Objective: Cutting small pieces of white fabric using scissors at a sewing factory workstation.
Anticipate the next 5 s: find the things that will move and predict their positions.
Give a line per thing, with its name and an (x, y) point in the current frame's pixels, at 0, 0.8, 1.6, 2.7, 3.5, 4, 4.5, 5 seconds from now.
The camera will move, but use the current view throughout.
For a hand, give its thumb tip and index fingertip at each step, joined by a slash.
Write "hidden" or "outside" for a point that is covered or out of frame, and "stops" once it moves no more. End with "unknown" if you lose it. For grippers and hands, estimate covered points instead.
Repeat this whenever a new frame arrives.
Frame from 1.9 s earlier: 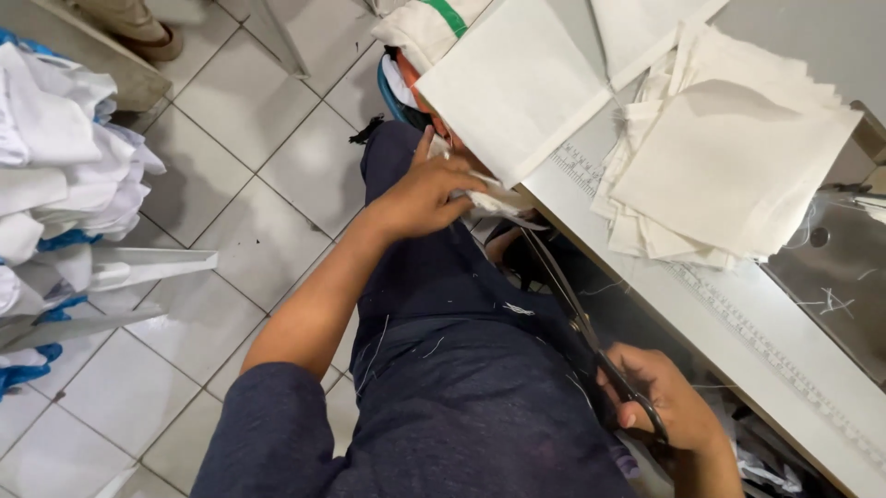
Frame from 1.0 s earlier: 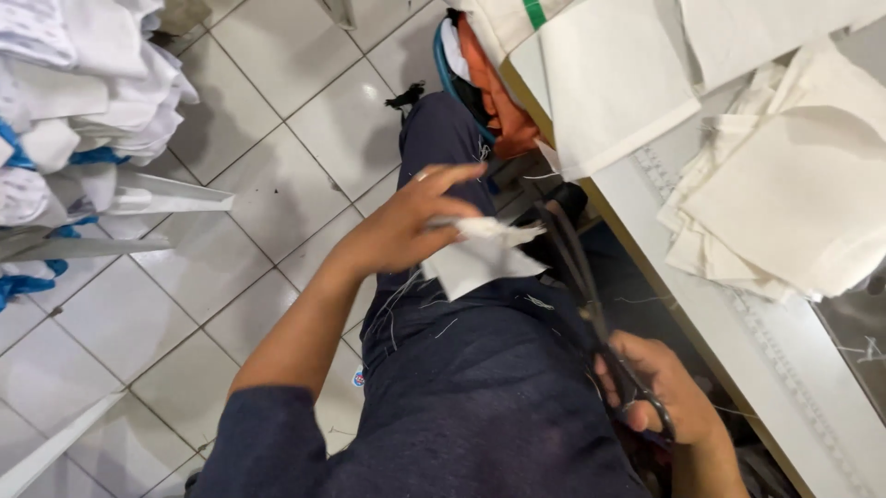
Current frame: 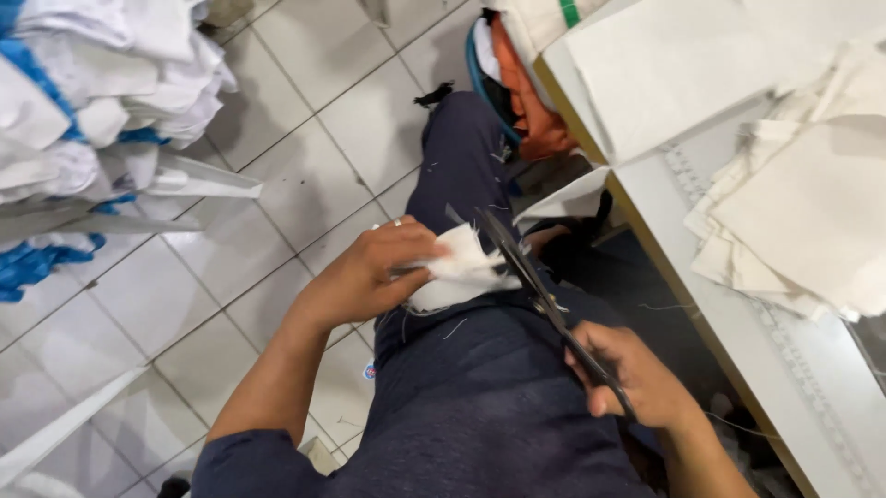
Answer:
large black scissors: (551, 307) (679, 338) (624, 361) (584, 330) outside (727, 370) (513, 294) (619, 315)
chain of stitched white fabric squares: (658, 80) (657, 90) (657, 90) (656, 62) (656, 62) (656, 62) (613, 88) (636, 59)
bunch of white fabric squares: (460, 270) (571, 219) (577, 290) (475, 300) (858, 205) (872, 161) stops
bunch of white fabric squares: hidden hidden hidden hidden hidden hidden (449, 268) (388, 163)
left hand: (435, 273)/(453, 253) (569, 223)/(585, 212) (581, 271)/(597, 258) (469, 326)/(487, 319) outside (606, 178)/(591, 136) (444, 258)/(423, 264) (371, 127)/(370, 82)
right hand: (596, 402)/(577, 368) (702, 428)/(664, 393) (591, 374)/(630, 372) (654, 444)/(615, 392) outside (771, 471)/(700, 422) (544, 382)/(544, 345) (661, 415)/(624, 383)

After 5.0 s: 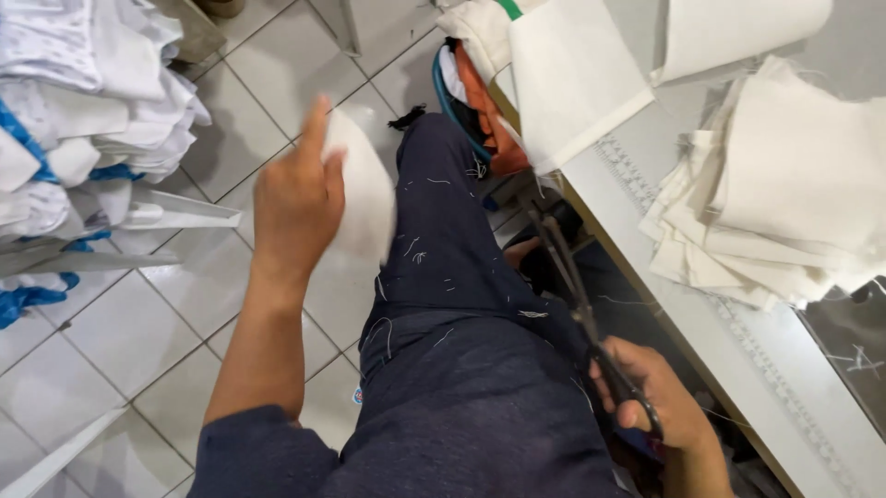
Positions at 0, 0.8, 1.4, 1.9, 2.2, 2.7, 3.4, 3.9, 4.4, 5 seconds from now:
large black scissors: (586, 318) (588, 299) (502, 311) (592, 329) (598, 306) (473, 300) (594, 311) (588, 285) (571, 292) (503, 316)
chain of stitched white fabric squares: (579, 80) (579, 86) (615, 91) (615, 91) (616, 94) (564, 97) (579, 88) (578, 78) (571, 95) (607, 107)
bunch of white fabric squares: (357, 187) (517, 218) (401, 270) (400, 102) (506, 230) (404, 303) (432, 158) (518, 196) (527, 250) (417, 302)
left hand: (338, 154)/(335, 112) (517, 200)/(497, 211) (356, 245)/(364, 218) (455, 96)/(482, 91) (526, 183)/(507, 191) (404, 269)/(383, 286) (407, 132)/(418, 105) (520, 165)/(528, 163) (520, 217)/(524, 200) (371, 294)/(381, 292)
right hand: (628, 410)/(597, 383) (609, 379)/(598, 366) (545, 402)/(532, 366) (620, 410)/(594, 384) (614, 382)/(601, 369) (513, 382)/(511, 350) (600, 377)/(599, 372) (582, 352)/(601, 349) (571, 358)/(579, 352) (540, 398)/(546, 376)

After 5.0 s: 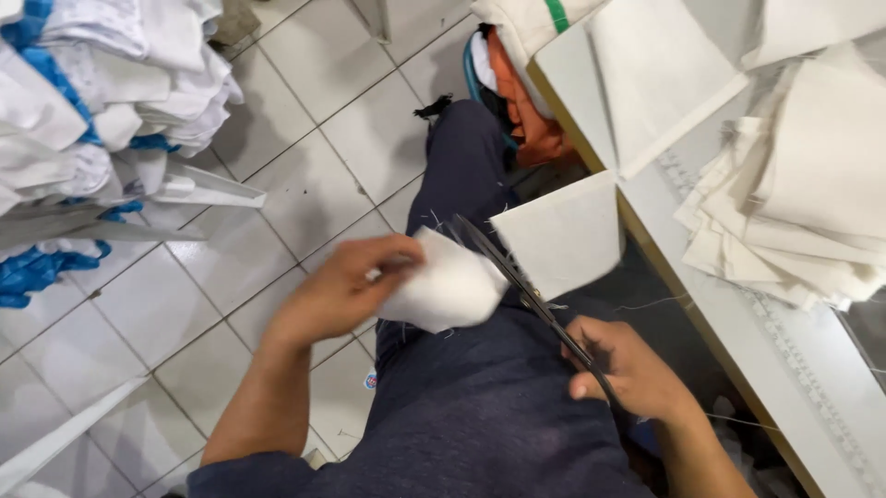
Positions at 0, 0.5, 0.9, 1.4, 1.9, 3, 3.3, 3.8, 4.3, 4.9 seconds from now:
large black scissors: (534, 302) (655, 316) (652, 307) (572, 305) (530, 292) outside (787, 391) (599, 279) (480, 281) (639, 312)
chain of stitched white fabric squares: (651, 104) (651, 104) (672, 86) (595, 94) (673, 97) (793, 76) (793, 76) (696, 72) (593, 63) (663, 58)
bunch of white fabric squares: (446, 284) (453, 94) (539, 266) (451, 286) (423, 315) (853, 200) (845, 182) stops
bunch of white fabric squares: hidden hidden hidden hidden hidden hidden hidden (554, 220) (432, 255) (530, 224)
left hand: (406, 267)/(416, 265) (544, 107)/(545, 109) (583, 197)/(586, 211) (476, 238)/(450, 248) (421, 274)/(409, 281) outside (683, 133)/(669, 133) (535, 199)/(510, 208) (428, 255)/(414, 259) (526, 212)/(520, 219)
right hand: (569, 384)/(574, 365) (676, 395)/(654, 382) (663, 372)/(656, 371) (609, 385)/(599, 367) (564, 375)/(568, 352) outside outside/(742, 443) (635, 361)/(606, 345) (526, 354)/(518, 338) (694, 407)/(644, 375)

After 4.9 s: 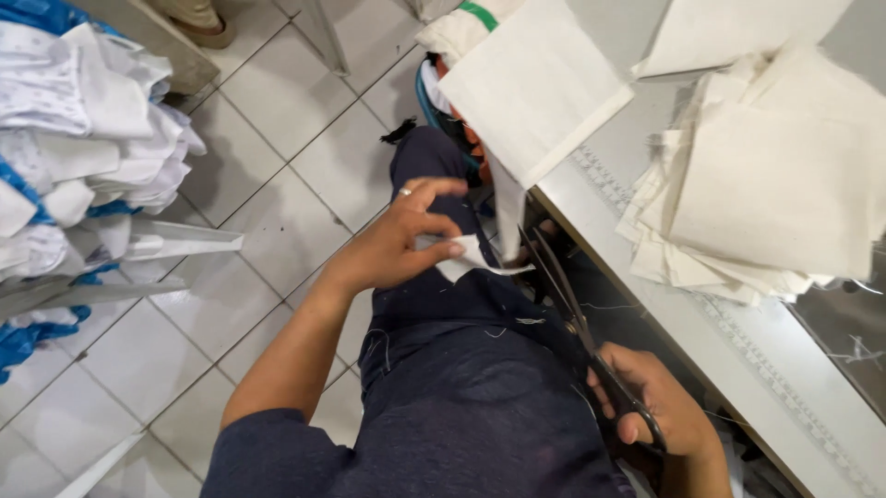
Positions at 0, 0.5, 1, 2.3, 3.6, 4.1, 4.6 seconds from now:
large black scissors: (581, 332) (588, 310) (556, 308) (494, 331) (505, 339) (600, 335) (401, 322)
chain of stitched white fabric squares: (533, 94) (533, 94) (533, 94) (533, 94) (533, 94) (545, 104) (471, 141)
bunch of white fabric squares: (468, 257) (531, 258) (398, 212) (397, 320) (403, 313) (521, 233) (336, 339)
left hand: (461, 247)/(459, 253) (519, 260)/(521, 258) (385, 190)/(389, 193) (385, 310)/(389, 313) (391, 293)/(398, 286) (513, 235)/(518, 231) (327, 333)/(315, 302)
right hand: (632, 427)/(597, 391) (597, 381)/(609, 379) (548, 347)/(566, 341) (537, 411)/(545, 376) (557, 424)/(545, 391) (633, 426)/(612, 401) (448, 403)/(458, 365)

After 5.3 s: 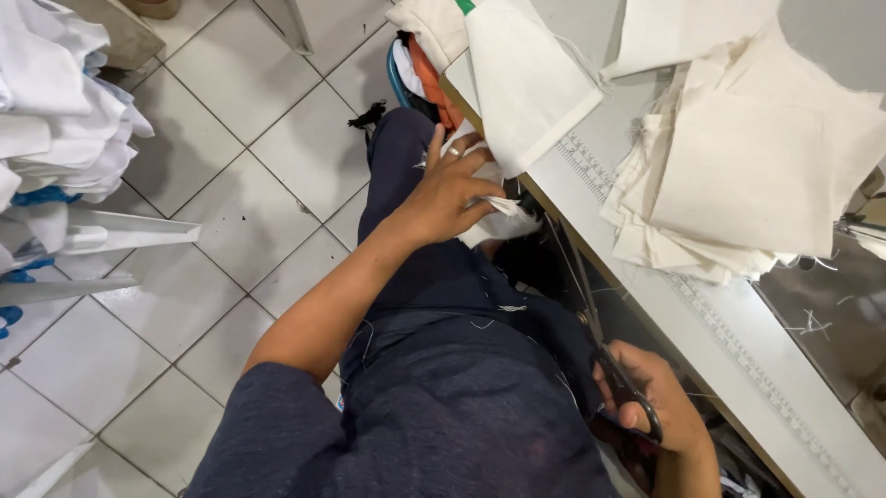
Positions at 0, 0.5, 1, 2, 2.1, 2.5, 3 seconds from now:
large black scissors: (594, 321) (519, 294) (436, 266) (451, 204) (482, 176) (580, 215) outside
chain of stitched white fabric squares: (529, 86) (508, 105) (596, 75) stops
bunch of white fabric squares: (498, 217) (435, 266) (377, 357) (440, 300) (457, 304) (487, 313) (720, 274)
left hand: (497, 206)/(505, 204) (428, 257)/(437, 254) (360, 343)/(377, 342) (484, 338)/(480, 335) (494, 338)/(493, 332) (526, 328)/(534, 332) (765, 222)/(791, 244)
right hand: (630, 413)/(600, 385) (553, 371)/(546, 349) (430, 363)/(441, 318) (459, 288)/(481, 264) (464, 286)/(476, 260) (532, 320)/(538, 286) (749, 427)/(785, 418)

